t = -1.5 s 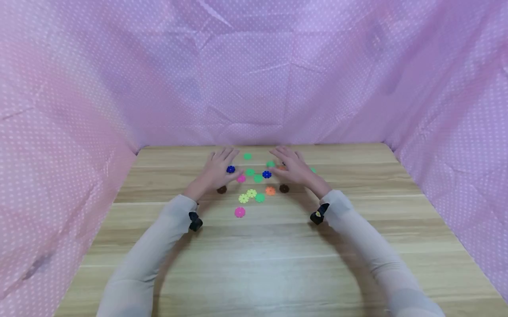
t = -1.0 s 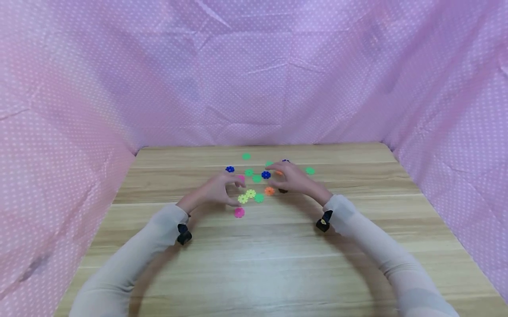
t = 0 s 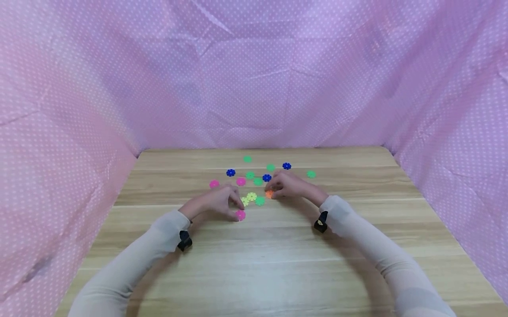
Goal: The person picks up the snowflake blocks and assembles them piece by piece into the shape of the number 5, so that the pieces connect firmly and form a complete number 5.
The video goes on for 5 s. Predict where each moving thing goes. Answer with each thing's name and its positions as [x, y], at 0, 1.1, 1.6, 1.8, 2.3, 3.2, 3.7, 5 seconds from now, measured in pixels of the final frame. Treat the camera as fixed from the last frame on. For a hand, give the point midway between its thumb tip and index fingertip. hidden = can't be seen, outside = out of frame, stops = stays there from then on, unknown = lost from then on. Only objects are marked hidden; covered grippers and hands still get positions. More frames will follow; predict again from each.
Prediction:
pink snowflake block: [240, 215] [238, 209] [244, 192] [245, 179] [253, 161] [256, 152] [258, 154] [252, 155]
orange snowflake block: [270, 194] [271, 187] [274, 178] [273, 170] [268, 159] [263, 150] [265, 152] [260, 154]
left hand: [238, 218] [234, 209] [240, 190] [241, 179] [250, 160] [254, 151] stops
right hand: [266, 195] [268, 188] [273, 176] [271, 169] [267, 158] [263, 150] [265, 151] [270, 168]

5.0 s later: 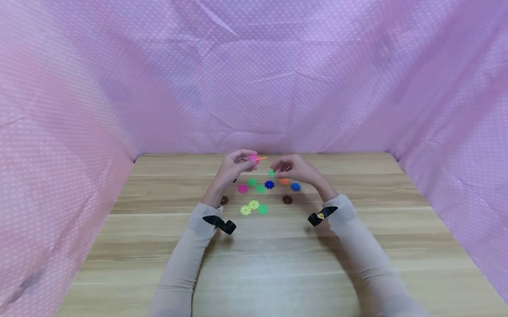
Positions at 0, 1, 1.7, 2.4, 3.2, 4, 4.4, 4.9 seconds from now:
brown snowflake block: [287, 199] [286, 198] [279, 190] [270, 159] [269, 160] [267, 161] stops
right hand: [272, 174] [285, 200] [278, 188] [271, 156] [269, 157] stops

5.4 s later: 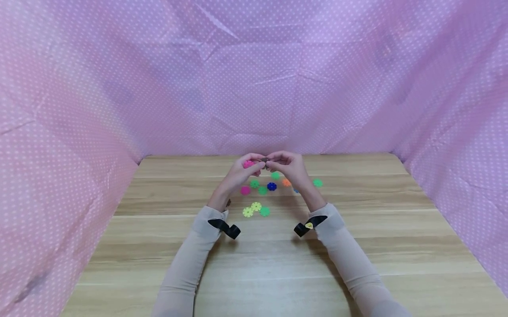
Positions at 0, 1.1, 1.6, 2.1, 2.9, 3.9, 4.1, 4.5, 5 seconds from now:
brown snowflake block: [265, 162] [256, 163] [256, 165] [256, 166] [255, 165] [258, 167] stops
green snowflake block: [265, 211] [265, 211] [265, 211] [264, 211] [268, 205] [268, 163] stops
right hand: [266, 161] [267, 182] [266, 205] [262, 212] [266, 205] [268, 163] stops

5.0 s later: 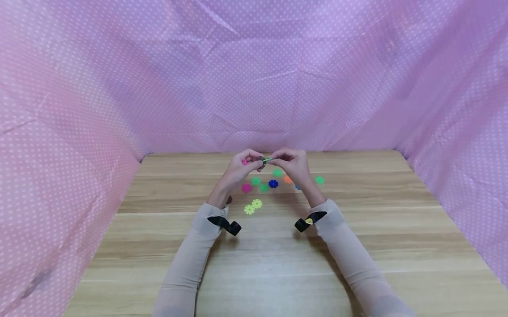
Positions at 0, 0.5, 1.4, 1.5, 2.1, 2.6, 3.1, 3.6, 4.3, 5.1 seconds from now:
light blue snowflake block: [298, 187] [298, 187] [298, 187] [298, 187] [299, 186] [301, 188] [299, 188] [287, 164] [272, 150] [276, 157]
right hand: [268, 161] [267, 161] [295, 178] [298, 180] [299, 186] [299, 188] [298, 187] [285, 161] [272, 149] [274, 154]

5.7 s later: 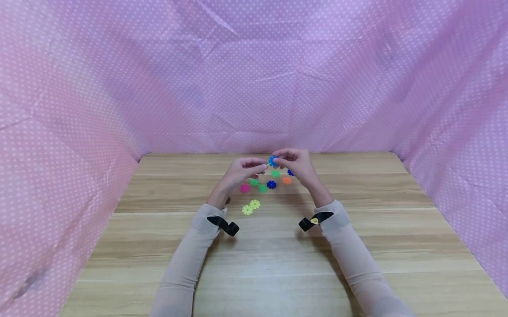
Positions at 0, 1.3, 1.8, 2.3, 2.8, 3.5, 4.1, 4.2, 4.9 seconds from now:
pink snowflake block: hidden hidden [248, 179] [244, 172] [241, 170] stops
brown snowflake block: [261, 172] [260, 169] [258, 165] [248, 158] [246, 156] stops
green snowflake block: [268, 165] hidden [262, 158] [250, 147] [247, 146] stops
light blue snowflake block: [273, 161] [271, 157] [265, 151] [252, 142] [249, 139] stops
yellow snowflake block: [254, 204] [254, 204] [254, 204] [254, 204] [254, 204] [253, 201] [255, 200] [256, 200] [257, 184]
left hand: [264, 165] [266, 158] [259, 152] [247, 142] [244, 141] stops
right hand: [272, 159] [270, 152] [271, 150] [263, 171] [255, 196] [250, 203] [252, 202] [253, 202] [254, 184]

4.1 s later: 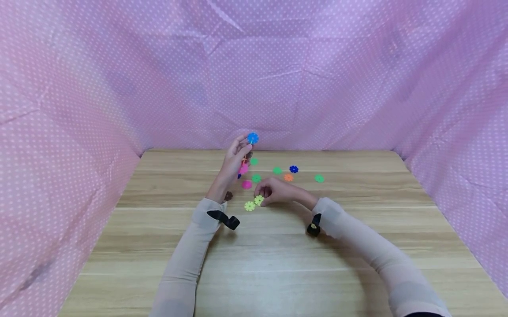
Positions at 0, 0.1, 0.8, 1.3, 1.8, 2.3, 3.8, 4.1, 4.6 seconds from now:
yellow snowflake block: [259, 200] [260, 200] [261, 184] [258, 174] [255, 172] [255, 172] [253, 170] stops
right hand: [256, 203] [258, 202] [259, 184] [256, 173] [255, 173] stops

